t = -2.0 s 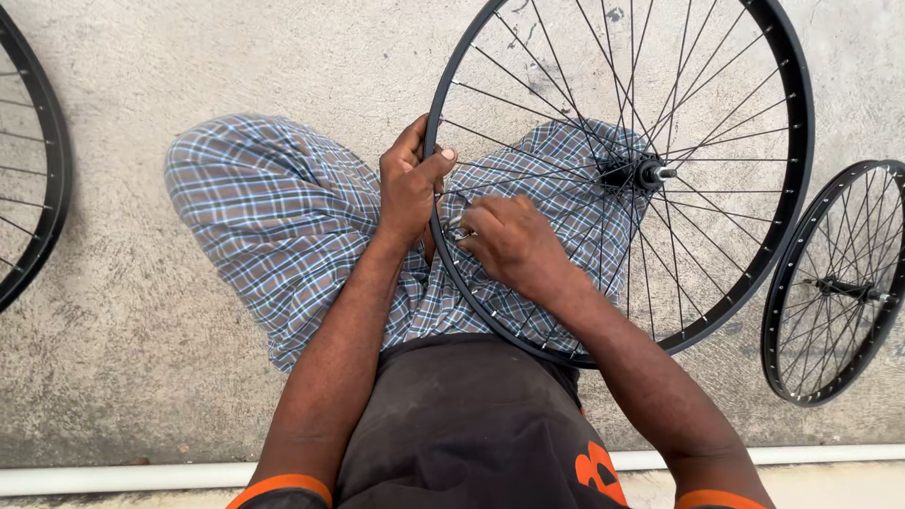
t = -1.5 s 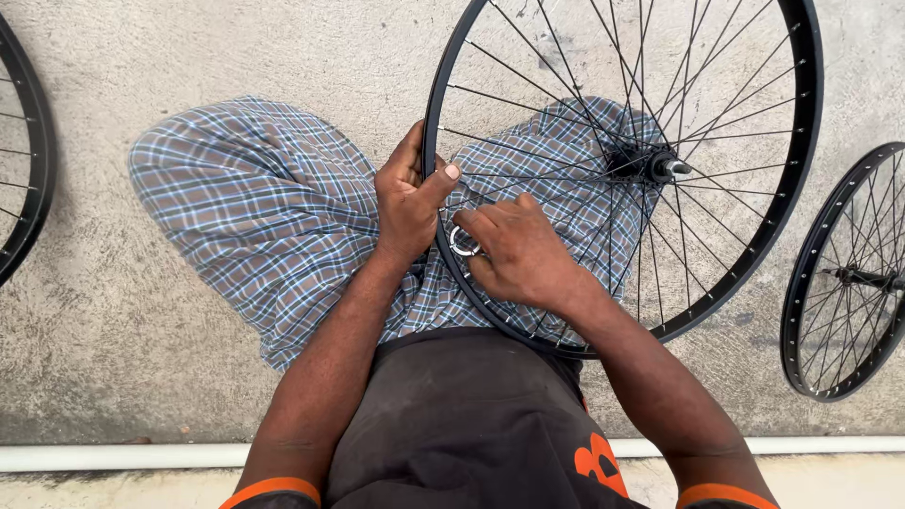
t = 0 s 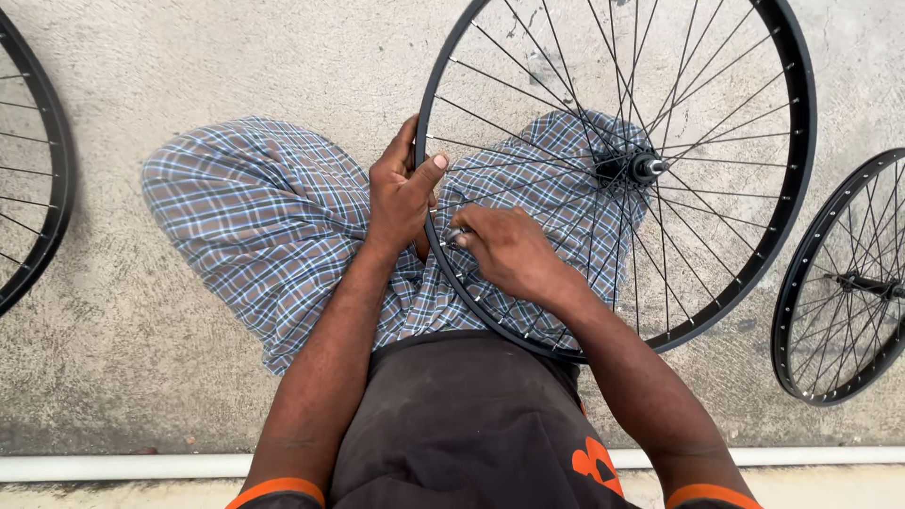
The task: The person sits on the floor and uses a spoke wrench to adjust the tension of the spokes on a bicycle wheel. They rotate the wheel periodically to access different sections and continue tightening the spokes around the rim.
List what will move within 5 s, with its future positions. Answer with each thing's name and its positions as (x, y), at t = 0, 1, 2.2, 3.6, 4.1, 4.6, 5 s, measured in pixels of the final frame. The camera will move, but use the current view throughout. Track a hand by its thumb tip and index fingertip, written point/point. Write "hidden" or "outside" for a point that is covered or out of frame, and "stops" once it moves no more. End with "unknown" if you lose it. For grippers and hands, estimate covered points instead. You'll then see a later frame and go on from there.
round silver spoke wrench: (460, 235) (481, 206) (472, 253) (475, 206) (456, 225) (455, 238) (457, 243)
left hand: (443, 155)/(423, 113) (450, 137)/(419, 92) (462, 165)/(429, 99) (445, 146)/(430, 104) (451, 147)/(427, 96) (449, 153)/(428, 104) (453, 158)/(432, 107)
right hand: (458, 235)/(460, 227) (487, 221)/(488, 207) (483, 253)/(473, 234) (468, 229)/(472, 219) (459, 226)/(451, 210) (465, 251)/(459, 230) (462, 253)/(460, 230)

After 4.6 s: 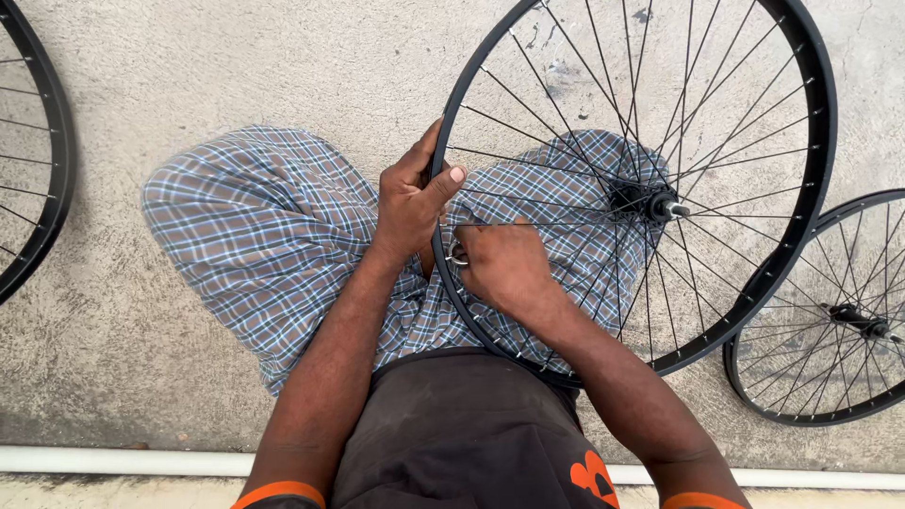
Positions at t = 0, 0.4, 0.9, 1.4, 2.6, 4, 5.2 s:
round silver spoke wrench: (461, 253) (464, 259) (462, 264) (482, 219) (474, 250) (474, 242) (455, 247)
left hand: (462, 170)/(444, 118) (466, 175)/(448, 121) (462, 171)/(443, 122) (464, 150)/(442, 95) (474, 180)/(452, 118) (460, 160)/(439, 107) (453, 180)/(430, 126)
right hand: (470, 267)/(465, 245) (468, 270)/(468, 246) (460, 281)/(454, 236) (476, 238)/(483, 224) (470, 250)/(472, 235) (467, 246)/(474, 234) (466, 267)/(465, 234)

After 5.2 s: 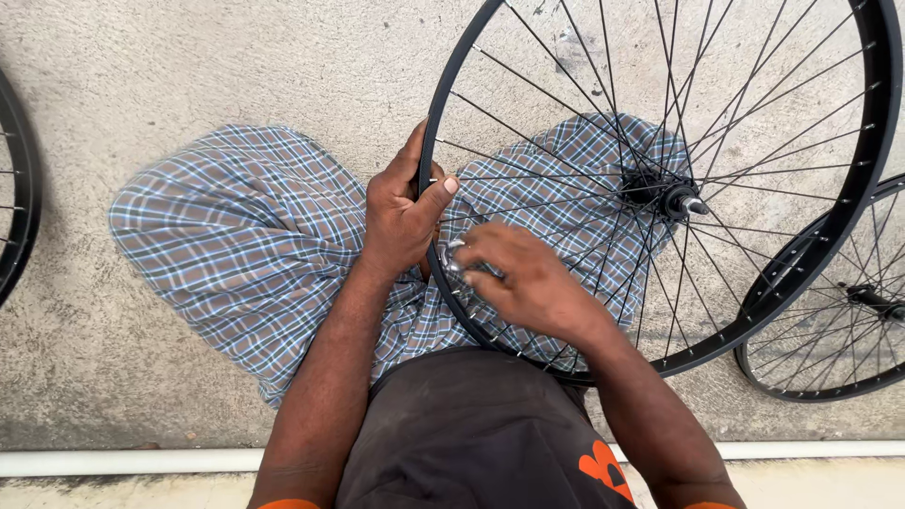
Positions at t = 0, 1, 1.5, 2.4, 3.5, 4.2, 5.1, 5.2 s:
round silver spoke wrench: (457, 259) (452, 223) (511, 278) (486, 278) (473, 271) stops
left hand: (453, 179)/(426, 118) (464, 144)/(444, 75) (479, 188)/(449, 123) (478, 188)/(446, 120) (469, 187)/(439, 122) stops
right hand: (469, 279)/(467, 246) (451, 231)/(453, 204) (517, 282)/(503, 269) (491, 290)/(497, 275) (483, 293)/(470, 254) (464, 268)/(470, 253) (478, 279)/(469, 256) (481, 276)/(470, 257)

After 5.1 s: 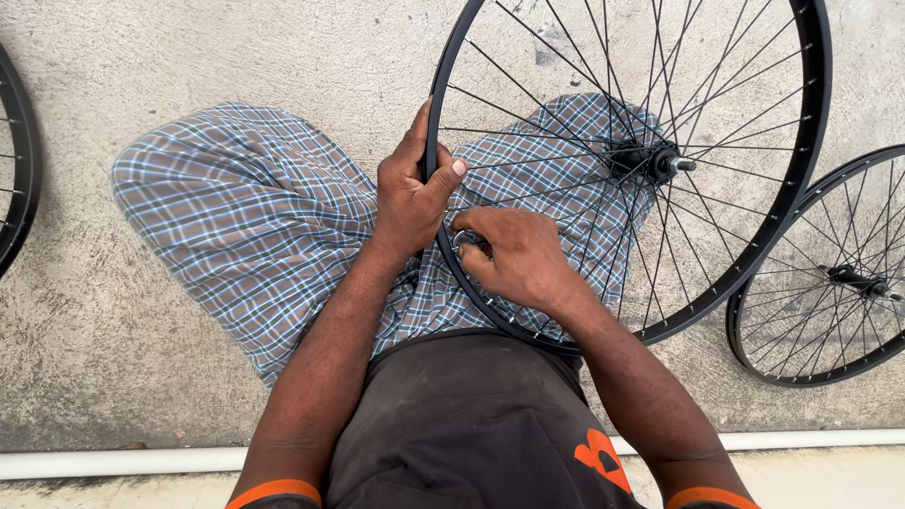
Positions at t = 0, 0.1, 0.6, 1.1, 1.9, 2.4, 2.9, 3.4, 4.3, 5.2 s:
round silver spoke wrench: (467, 243) (467, 244) (472, 247) (468, 242) (478, 229) (473, 259) (473, 256) (472, 257) (476, 257) (479, 262)
left hand: (461, 161)/(431, 99) (461, 161)/(431, 99) (463, 159)/(433, 98) (463, 157)/(430, 96) (453, 140)/(428, 81) (461, 139)/(434, 82) stops
right hand: (472, 251)/(463, 231) (475, 249)/(464, 232) (481, 267)/(463, 229) (461, 241)/(466, 231) (481, 252)/(479, 236) (474, 265)/(469, 245) (485, 256)/(476, 245) (487, 272)/(470, 249) (478, 263)/(465, 239) (483, 265)/(471, 242)

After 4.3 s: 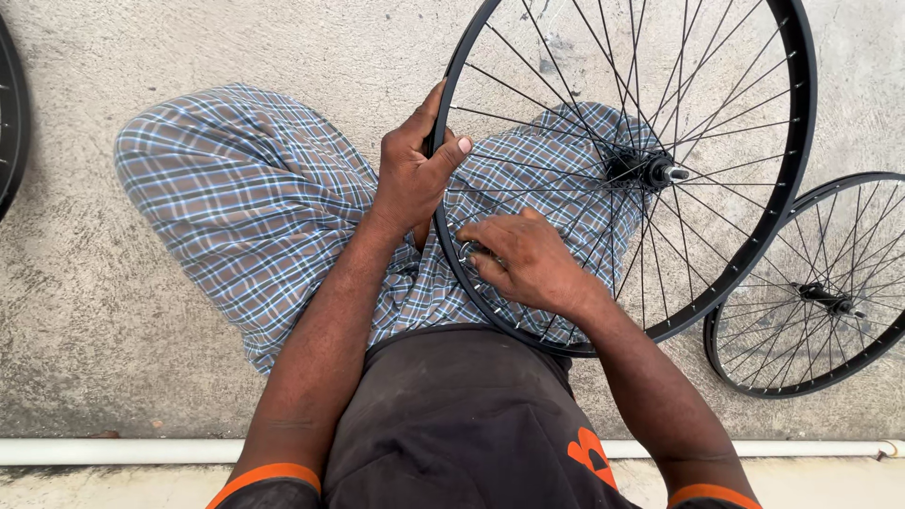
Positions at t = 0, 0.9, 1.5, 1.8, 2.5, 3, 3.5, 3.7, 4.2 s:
round silver spoke wrench: (474, 254) (478, 259) (487, 252) (484, 242) (485, 255) (491, 222) (452, 220) stops
right hand: (476, 260)/(464, 236) (482, 262)/(471, 239) (483, 270)/(480, 236) (479, 261)/(490, 245) (483, 262)/(488, 251) (493, 235)/(493, 222) (456, 232)/(451, 211) (462, 231)/(460, 203) (461, 246)/(461, 218)

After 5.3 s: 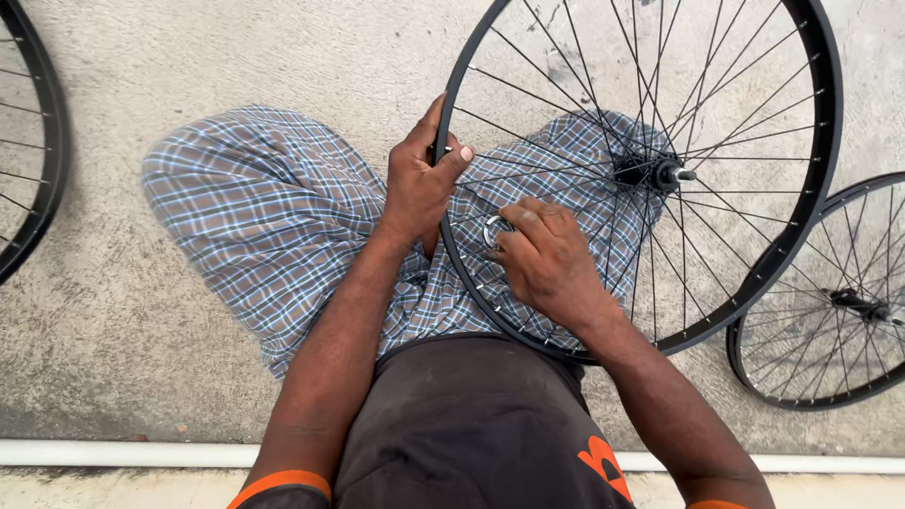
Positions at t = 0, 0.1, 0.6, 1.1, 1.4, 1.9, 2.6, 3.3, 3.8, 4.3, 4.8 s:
round silver spoke wrench: (498, 232) (500, 235) (479, 257) (464, 261) (472, 259) (466, 262) (495, 237) (473, 242) stops
right hand: (500, 249)/(500, 237) (507, 254)/(507, 243) (477, 266)/(473, 247) (478, 265)/(476, 249) (478, 266)/(479, 247) (469, 261)/(469, 242) (499, 244)/(495, 234) (478, 248)/(477, 232) (474, 266)/(472, 225) (475, 266)/(468, 221) (477, 263)/(475, 225)

